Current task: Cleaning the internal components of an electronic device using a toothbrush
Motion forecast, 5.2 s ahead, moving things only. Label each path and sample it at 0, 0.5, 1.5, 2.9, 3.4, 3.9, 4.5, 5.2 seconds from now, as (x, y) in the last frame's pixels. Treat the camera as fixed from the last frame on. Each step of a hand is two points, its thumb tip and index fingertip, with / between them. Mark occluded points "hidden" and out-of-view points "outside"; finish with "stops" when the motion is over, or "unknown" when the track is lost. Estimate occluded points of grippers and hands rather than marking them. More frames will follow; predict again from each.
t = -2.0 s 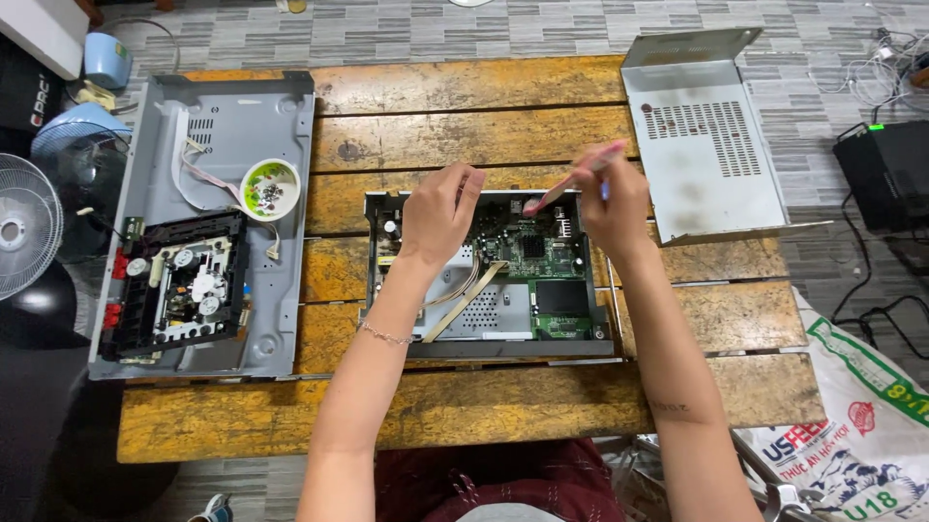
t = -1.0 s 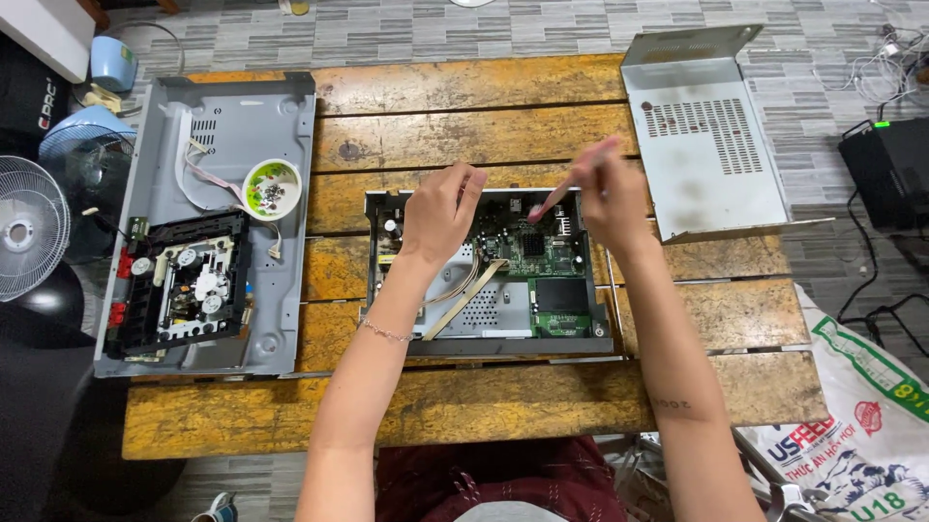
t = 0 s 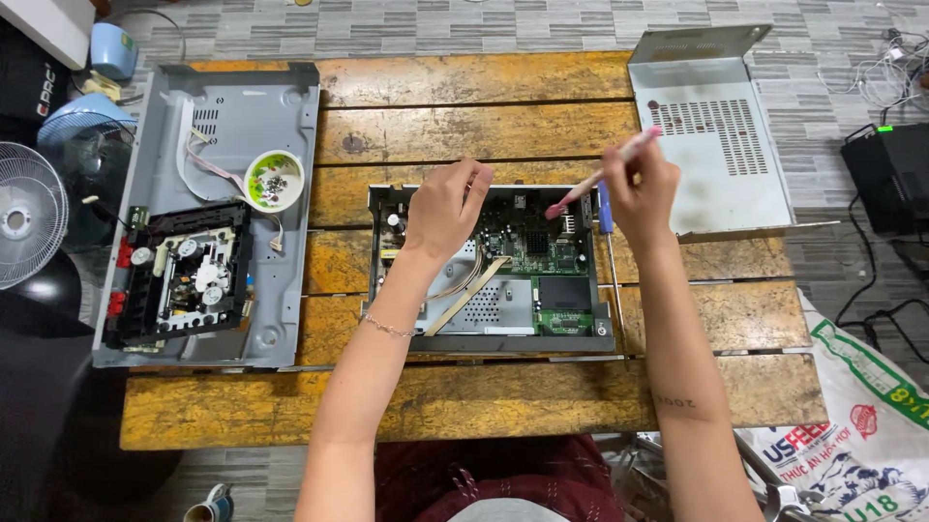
pink and white toothbrush: (604, 173) (611, 173) (607, 182) (539, 197) (556, 194) (542, 201) (528, 208) (535, 204)
left hand: (490, 174)/(483, 183) (490, 175)/(483, 182) (480, 186)/(469, 188) (364, 161)/(406, 160) (355, 189)/(377, 182) (352, 193)/(376, 184) (360, 192)/(376, 183) (372, 193)/(379, 183)
right hand: (603, 148)/(613, 158) (609, 150)/(622, 160) (584, 160)/(599, 174) (543, 190)/(548, 199) (560, 184)/(567, 199) (549, 192)/(556, 200) (526, 206)/(536, 210) (534, 203)/(541, 206)

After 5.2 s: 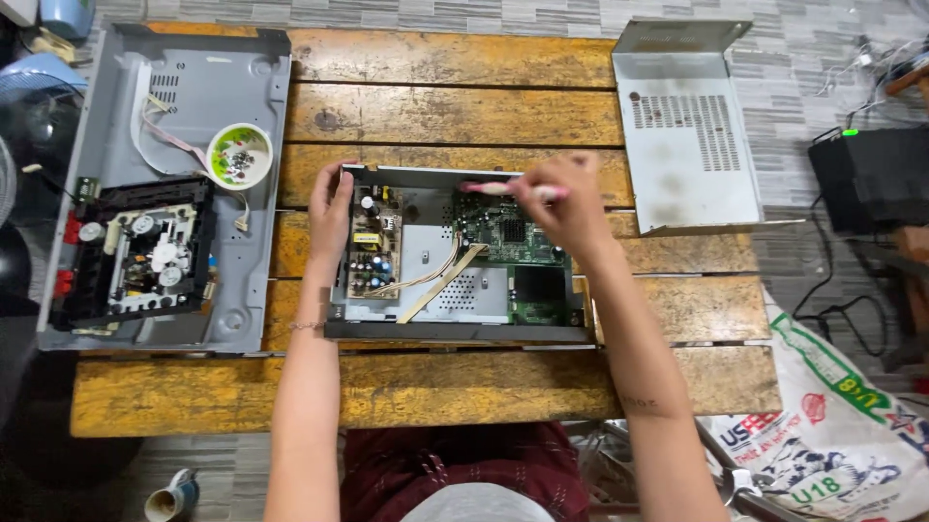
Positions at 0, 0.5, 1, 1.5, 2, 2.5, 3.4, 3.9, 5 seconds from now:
pink and white toothbrush: (514, 190) (542, 180) (519, 196) (504, 194) (505, 213) (489, 216) (443, 267) (440, 246) (453, 277)
right hand: (513, 189)/(520, 193) (545, 166)/(553, 175) (524, 183)/(529, 194) (507, 183)/(514, 194) (507, 198)/(518, 213) (490, 215)/(500, 230) (434, 304)/(450, 290) (429, 282)/(438, 260) (470, 312)/(467, 306)

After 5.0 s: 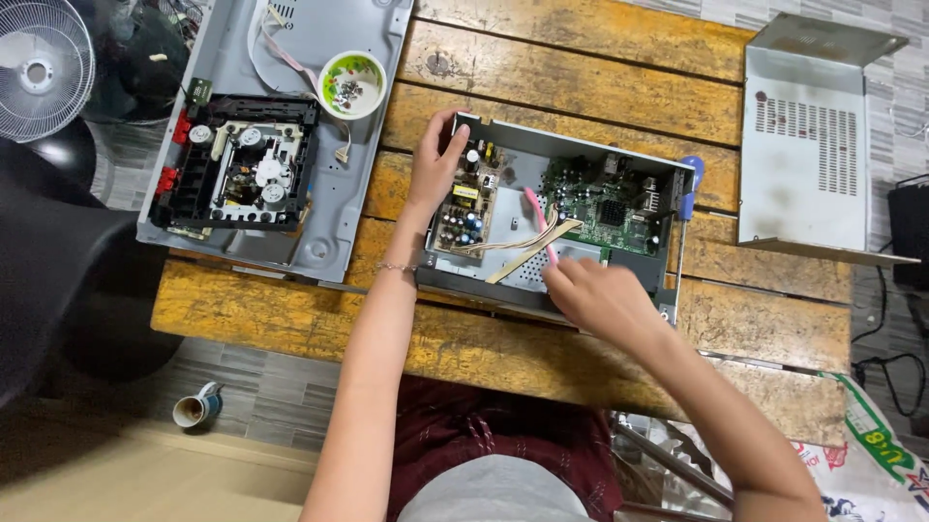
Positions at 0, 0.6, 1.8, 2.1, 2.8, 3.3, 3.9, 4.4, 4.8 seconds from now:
pink and white toothbrush: (549, 246) (555, 248) (571, 248) (574, 240) (662, 210) (677, 210) (636, 178) (538, 221) (524, 231)
right hand: (559, 285)/(558, 278) (588, 275)/(588, 263) (600, 243)/(610, 242) (595, 228)/(604, 225) (690, 197)/(689, 195) (685, 210)/(677, 204) (678, 193)/(678, 181) (554, 260)/(552, 245) (535, 277)/(532, 243)

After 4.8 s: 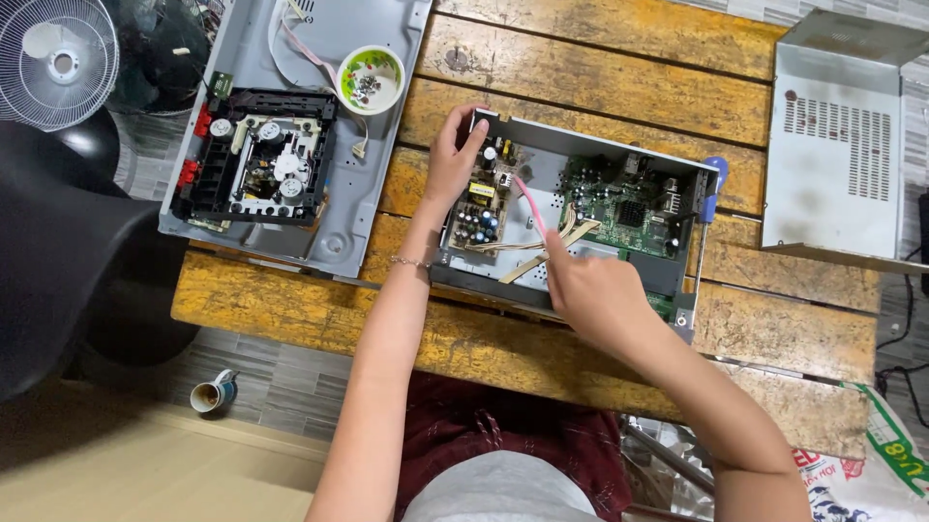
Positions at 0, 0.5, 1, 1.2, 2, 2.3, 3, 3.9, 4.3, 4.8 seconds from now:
pink and white toothbrush: (541, 228) (551, 241) (542, 223) (535, 213) (555, 215) (535, 275) (548, 232) (529, 263) (518, 258) (516, 253)
right hand: (551, 274)/(549, 240) (563, 293)/(558, 260) (549, 265)/(551, 239) (535, 250)/(543, 216) (557, 255)/(558, 229) (549, 304)/(534, 262) (559, 260)/(549, 239) (558, 294)/(541, 274) (561, 279)/(545, 258) (531, 275)/(527, 261)

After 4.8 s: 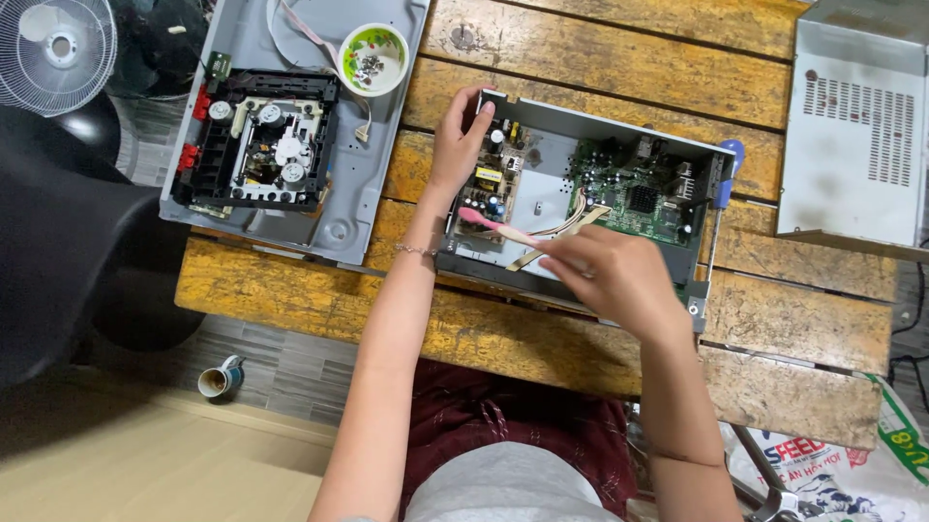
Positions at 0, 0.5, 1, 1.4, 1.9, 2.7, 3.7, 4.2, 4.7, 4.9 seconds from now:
pink and white toothbrush: (527, 241) (524, 238) (556, 235) (556, 237) (539, 210) (553, 202) (577, 198) (553, 212) (541, 223) (544, 215)
right hand: (542, 263)/(539, 249) (544, 256)/(546, 252) (576, 250)/(583, 250) (574, 251)/(580, 251) (548, 223)/(562, 223) (562, 210)/(573, 208) (602, 203)/(607, 204) (573, 245)/(573, 225) (557, 265)/(550, 245) (559, 253)/(551, 231)

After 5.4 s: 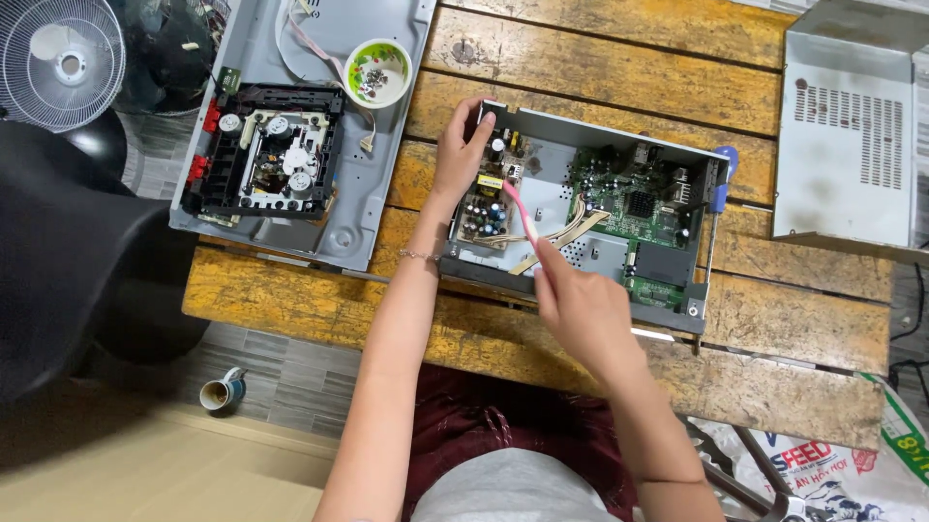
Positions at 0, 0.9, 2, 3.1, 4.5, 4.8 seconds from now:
pink and white toothbrush: (531, 233) (520, 245) (552, 220) (532, 245) (546, 209) (556, 204)
right hand: (534, 281)/(535, 251) (515, 268)/(514, 259) (548, 240)/(556, 244) (527, 278)/(529, 268) (533, 244)/(538, 224) (560, 241)/(555, 221)

